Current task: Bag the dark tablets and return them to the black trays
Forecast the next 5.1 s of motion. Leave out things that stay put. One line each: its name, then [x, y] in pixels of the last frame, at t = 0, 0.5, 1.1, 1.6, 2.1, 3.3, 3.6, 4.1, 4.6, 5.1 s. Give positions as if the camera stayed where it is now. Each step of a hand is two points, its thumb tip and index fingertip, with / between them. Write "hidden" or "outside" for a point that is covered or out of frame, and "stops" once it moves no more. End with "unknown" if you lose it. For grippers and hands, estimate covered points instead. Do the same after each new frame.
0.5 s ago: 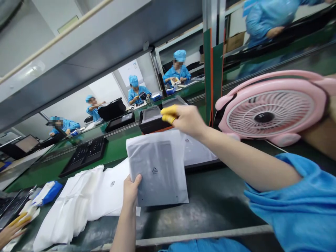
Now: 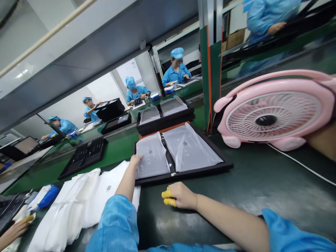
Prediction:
dark tablet: [152, 156] [150, 158] [148, 153] [135, 115] [148, 113] stops
translucent white bag: [152, 155] [149, 157] [148, 152] [135, 115] [148, 113] stops
black tray: [173, 154] [162, 154] [165, 149] [153, 107] [160, 109] [159, 114] stops
tablet in translucent bag: [189, 148] [189, 148] [185, 143] [167, 101] [171, 102] [152, 115] stops
left hand: [142, 154]/[140, 152] [124, 178]/[126, 179] [130, 172]/[130, 171] [123, 128]/[121, 128] [136, 122]/[135, 123] [117, 187]/[112, 184] [127, 193]/[128, 185] [68, 217]/[57, 218] [61, 225]/[61, 222] [71, 212]/[65, 210]
right hand: [162, 203]/[162, 203] [163, 193]/[161, 192] [192, 160]/[190, 163] [166, 115]/[167, 114] [174, 112]/[174, 117] [167, 184]/[171, 192] [167, 182]/[171, 190] [172, 177]/[174, 184] [170, 173]/[171, 182] [169, 174]/[171, 181]

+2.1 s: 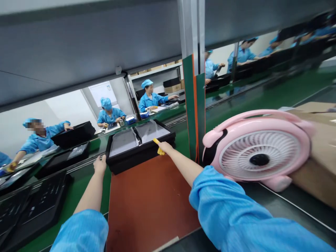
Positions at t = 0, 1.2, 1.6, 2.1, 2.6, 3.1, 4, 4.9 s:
black tray: [29, 209] [29, 209] [29, 209] [29, 209] [29, 209] [29, 209] [29, 209] [66, 197]
dark tablet: [47, 196] [47, 196] [47, 196] [47, 196] [47, 196] [47, 196] [47, 196] [85, 178]
dark tablet: [10, 212] [10, 212] [10, 212] [10, 212] [10, 212] [10, 212] [10, 212] [50, 194]
left hand: [107, 156]/[106, 156] outside outside unknown
right hand: [155, 141]/[155, 148] outside outside outside outside outside outside outside

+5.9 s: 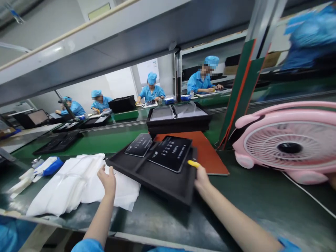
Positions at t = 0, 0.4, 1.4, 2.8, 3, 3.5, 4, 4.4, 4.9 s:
black tray: [153, 156] [183, 171] [185, 160] stops
dark tablet: [168, 145] [199, 154] [199, 150] [187, 185] [171, 190] [166, 194] [176, 177] [157, 182] [166, 183]
dark tablet: [137, 143] [157, 150] [158, 143] stops
translucent white bag: [114, 183] [114, 183] [113, 177] [127, 200] [123, 201] [131, 179] [149, 160] [153, 178] [169, 186]
left hand: [109, 166]/[106, 163] [129, 177]/[131, 173] [123, 165]/[125, 167] [146, 187]/[149, 190] [135, 182]/[138, 185] [150, 195]/[151, 205] [150, 193]/[148, 198] [190, 190]/[185, 195] [160, 177]/[154, 170]

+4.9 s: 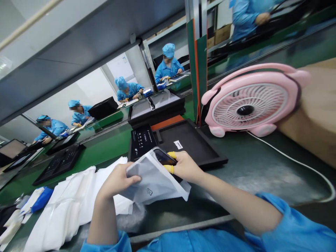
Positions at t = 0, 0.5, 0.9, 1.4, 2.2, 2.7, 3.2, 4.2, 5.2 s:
dark tablet: [155, 176] [154, 171] [160, 170] [158, 149] [179, 139] stops
dark tablet: [143, 141] [143, 141] [143, 141] [143, 141] [143, 141] [143, 141] [143, 141] [148, 145] [168, 157]
translucent white bag: [154, 181] [155, 168] [161, 170] [158, 147] [179, 138] stops
translucent white bag: [108, 181] [108, 181] [108, 181] [108, 181] [108, 181] [108, 181] [108, 181] [103, 185] [125, 203]
left hand: [142, 175]/[138, 169] [143, 175]/[141, 175] [152, 174]/[151, 176] [149, 148]/[147, 147] [161, 156]/[160, 149] [160, 155]/[157, 146] [127, 175]/[125, 175] [121, 175]/[124, 178] [148, 184]/[151, 188]
right hand: [159, 169]/[160, 166] [182, 143]/[185, 141] [143, 159]/[136, 153] [201, 232]/[183, 219] [171, 181]/[168, 178] [169, 180]/[169, 177] [156, 170]/[156, 170] [139, 131]/[142, 129] [189, 153]/[191, 147]

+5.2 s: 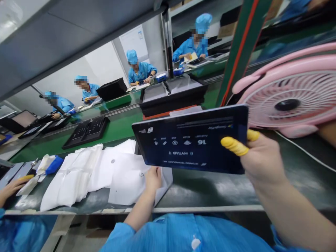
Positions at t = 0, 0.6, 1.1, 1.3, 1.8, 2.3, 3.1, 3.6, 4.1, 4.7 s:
dark tablet: [186, 111] [186, 111] [186, 111] [186, 111] [186, 111] [186, 111] [186, 111] [186, 111] [186, 111] [196, 129]
dark tablet: [190, 142] [172, 172] [175, 160] [165, 164] [162, 162] [161, 156] [166, 160] [167, 151] [158, 138] [157, 137]
translucent white bag: [186, 111] [186, 111] [186, 111] [186, 111] [186, 111] [186, 111] [186, 111] [186, 111] [186, 111] [197, 128]
translucent white bag: [135, 179] [130, 169] [135, 154] [139, 158] [161, 162] [163, 159] [164, 157] [162, 148] [156, 137] [156, 136]
left hand: [156, 166]/[158, 170] [128, 150]/[129, 152] [154, 166]/[157, 170] [161, 155]/[163, 161] [165, 155]/[163, 148] [147, 153]/[143, 150] [146, 155]/[144, 151] [119, 138]/[123, 138] unknown
right hand: [219, 140]/[220, 135] [194, 179]/[197, 183] [195, 158]/[195, 155] [184, 160]/[184, 156] [173, 162]/[174, 161] [193, 150]/[188, 143] [186, 145]/[178, 135] [166, 132]/[167, 131] [160, 124]/[161, 126] [180, 165]/[175, 167]

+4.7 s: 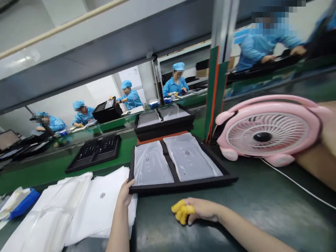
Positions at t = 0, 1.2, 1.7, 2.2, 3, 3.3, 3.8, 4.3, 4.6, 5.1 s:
black tray: [173, 165] [162, 113] stops
dark tablet: [191, 157] [173, 106] [172, 109] stops
dark tablet: [152, 165] [149, 114] stops
translucent white bag: [191, 156] [173, 106] [172, 109] stops
translucent white bag: [152, 164] [149, 114] stops
black tray: [95, 153] [95, 153] [95, 153] [95, 153] [117, 144] [132, 159] [156, 166] [172, 171] stops
dark tablet: [107, 146] [107, 146] [107, 146] [107, 146] [127, 138] [143, 151] [166, 155] [181, 157] stops
dark tablet: [88, 150] [88, 150] [88, 150] [88, 150] [110, 142] [123, 150] [137, 154] [147, 156] stops
right hand: [179, 201]/[174, 204] [177, 109]/[176, 112] [166, 186]/[164, 189] [162, 191]/[161, 196] [156, 189]/[154, 192] [144, 175]/[141, 175] unknown

